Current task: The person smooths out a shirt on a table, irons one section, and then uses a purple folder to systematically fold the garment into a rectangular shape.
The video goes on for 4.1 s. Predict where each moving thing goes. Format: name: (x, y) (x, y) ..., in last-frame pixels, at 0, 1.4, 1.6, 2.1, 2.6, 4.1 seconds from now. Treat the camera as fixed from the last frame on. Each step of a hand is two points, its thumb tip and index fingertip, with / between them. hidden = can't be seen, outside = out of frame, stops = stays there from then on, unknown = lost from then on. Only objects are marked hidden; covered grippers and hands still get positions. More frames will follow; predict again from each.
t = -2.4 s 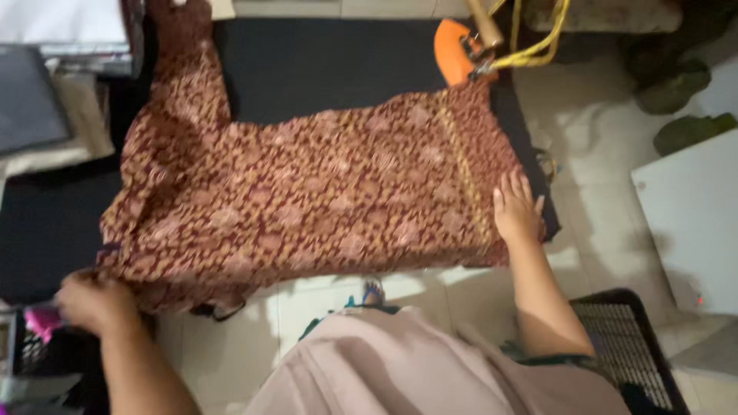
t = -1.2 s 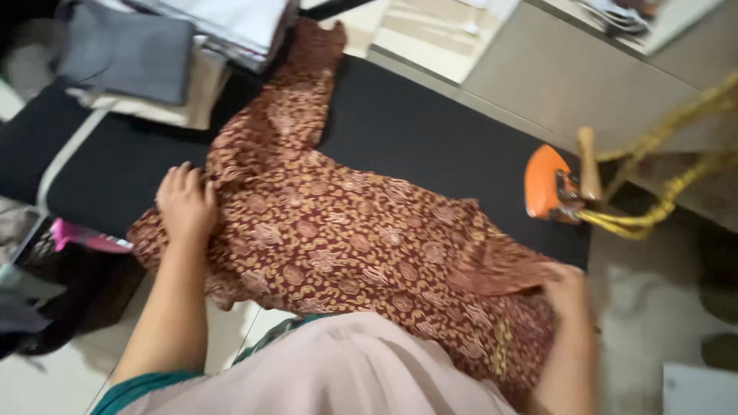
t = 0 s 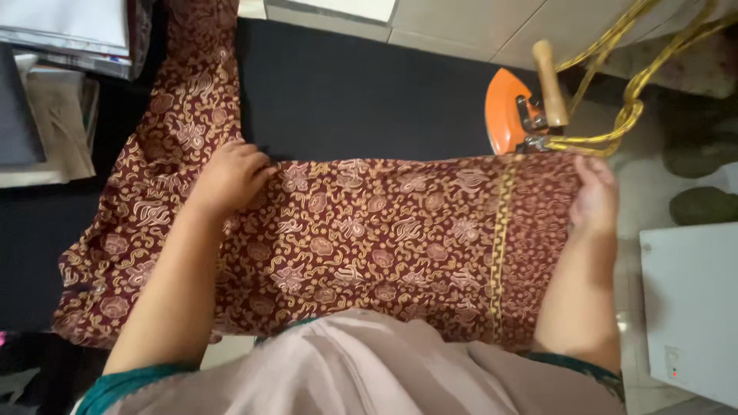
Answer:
maroon batik shirt: (329, 236) (315, 249) (319, 247) (298, 260) (298, 260) (329, 248)
left hand: (276, 171)/(269, 162) (135, 247)/(85, 222) (102, 227)/(97, 230) (201, 259)/(195, 251) (268, 284)/(254, 246) (313, 173)/(303, 169)
right hand: (576, 157)/(581, 155) (491, 248)/(516, 229) (493, 248)/(516, 230) (473, 249)/(489, 233) (484, 248)/(488, 234) (548, 172)/(553, 170)

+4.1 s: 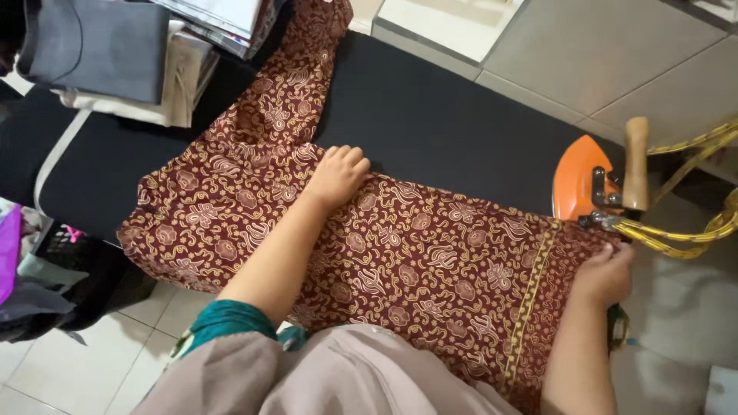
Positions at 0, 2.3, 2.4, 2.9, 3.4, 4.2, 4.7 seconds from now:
maroon batik shirt: (363, 248) (318, 239) (318, 239) (323, 248) (345, 227) (316, 242) (322, 241)
orange iron with wooden handle: (593, 181) hidden (476, 310) (376, 215) (281, 256) (232, 176) (208, 192)
left hand: (370, 175)/(363, 170) (202, 198)/(192, 181) (202, 190)/(191, 175) (226, 164)/(216, 141) (240, 130)/(252, 107) (164, 192)/(164, 182) (92, 227)/(94, 222)

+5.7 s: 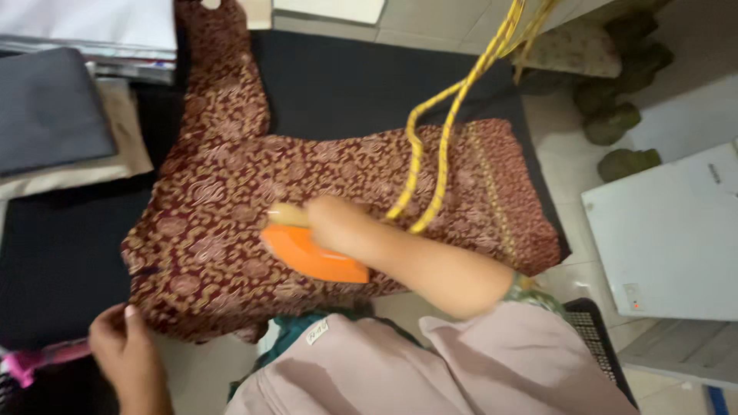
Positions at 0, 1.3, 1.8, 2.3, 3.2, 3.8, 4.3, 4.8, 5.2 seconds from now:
orange iron with wooden handle: (314, 249) (521, 163) (520, 220) (562, 184) (334, 233) (206, 232) (326, 190) (511, 130) (485, 91)
right hand: (323, 226)/(316, 229) (532, 151)/(536, 149) (531, 205)/(527, 205) (568, 170)/(576, 170) (341, 213)/(337, 198) (207, 210)/(210, 193) (316, 160)/(323, 155) (528, 110)/(528, 111) (504, 69)/(504, 75)

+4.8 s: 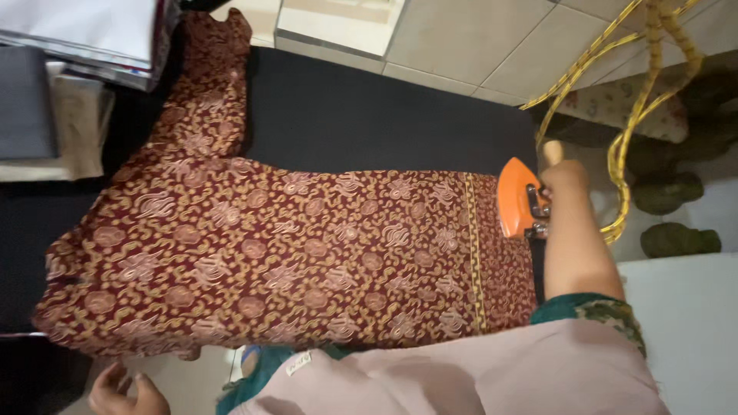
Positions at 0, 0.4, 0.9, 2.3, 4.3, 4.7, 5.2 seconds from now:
maroon batik shirt: (283, 254) (283, 254) (317, 244) (316, 282) stops
orange iron with wooden handle: (524, 198) (507, 148) (494, 153) (496, 168) stops
left hand: (140, 377)/(116, 368) (174, 388)/(158, 372) (149, 318)/(135, 302) (188, 205)/(179, 179) (5, 386)/(9, 382) outside outside
right hand: (545, 181)/(547, 183) (531, 129)/(531, 135) (494, 111)/(502, 108) (429, 241)/(438, 213) unknown

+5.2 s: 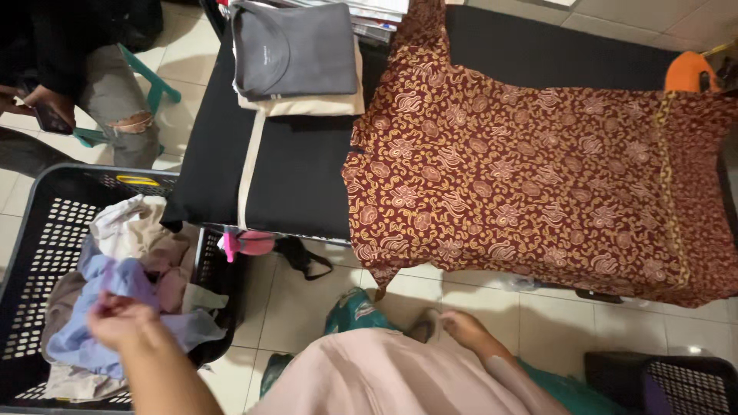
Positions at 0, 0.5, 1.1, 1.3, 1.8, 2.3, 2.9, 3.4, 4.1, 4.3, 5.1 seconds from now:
maroon batik shirt: (519, 179) (519, 179) (519, 179) (519, 179) (519, 179) (519, 179) (519, 179) (519, 179) (547, 192) (570, 191) (539, 143)
purple folder: (189, 251) (246, 154) (478, 184) (438, 158) (422, 159) (419, 160) (407, 161) (404, 137) stops
left hand: (95, 304)/(100, 299) (184, 292)/(146, 296) (406, 218)/(390, 198) (375, 197)/(355, 173) (362, 204)/(344, 175) (362, 202)/(346, 176) (350, 198)/(334, 177) (380, 266)/(377, 249) (392, 385)/(400, 359) outside/(374, 401) (395, 90)/(373, 108)
right hand: (440, 321)/(436, 320) (535, 286)/(507, 248) (544, 212)/(557, 194) (499, 179)/(518, 164) (485, 176)/(503, 162) (484, 179)/(505, 159) (498, 178)/(515, 162) (563, 277)/(561, 280) (700, 286)/(688, 259) outside (691, 187)/(722, 179)

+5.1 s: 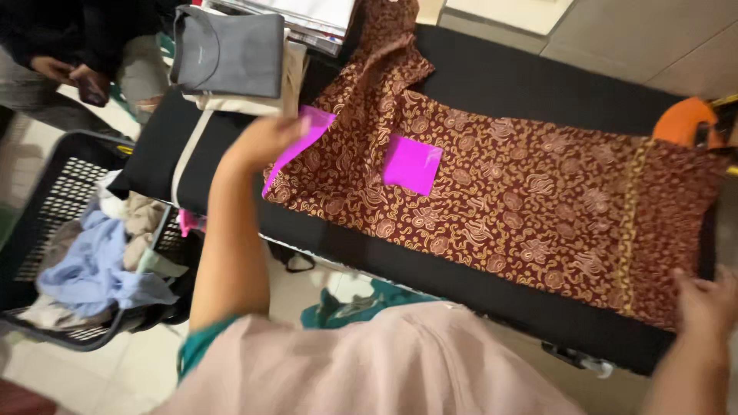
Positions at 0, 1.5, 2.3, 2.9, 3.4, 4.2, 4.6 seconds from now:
maroon batik shirt: (484, 190) (484, 184) (449, 185) (468, 204) (472, 201) (470, 191) (469, 192)
left hand: (311, 117)/(305, 131) (312, 191)/(287, 163) (304, 198)/(277, 169) (286, 201)/(285, 196) (285, 197)/(292, 191) (285, 202)/(288, 203) (276, 198)/(276, 193)
right hand: (675, 270)/(716, 269) (547, 181)/(561, 159) (486, 65)/(489, 65) (525, 279)/(512, 279) (500, 183)/(516, 183) (397, 167)/(401, 169) (416, 159)/(420, 148)

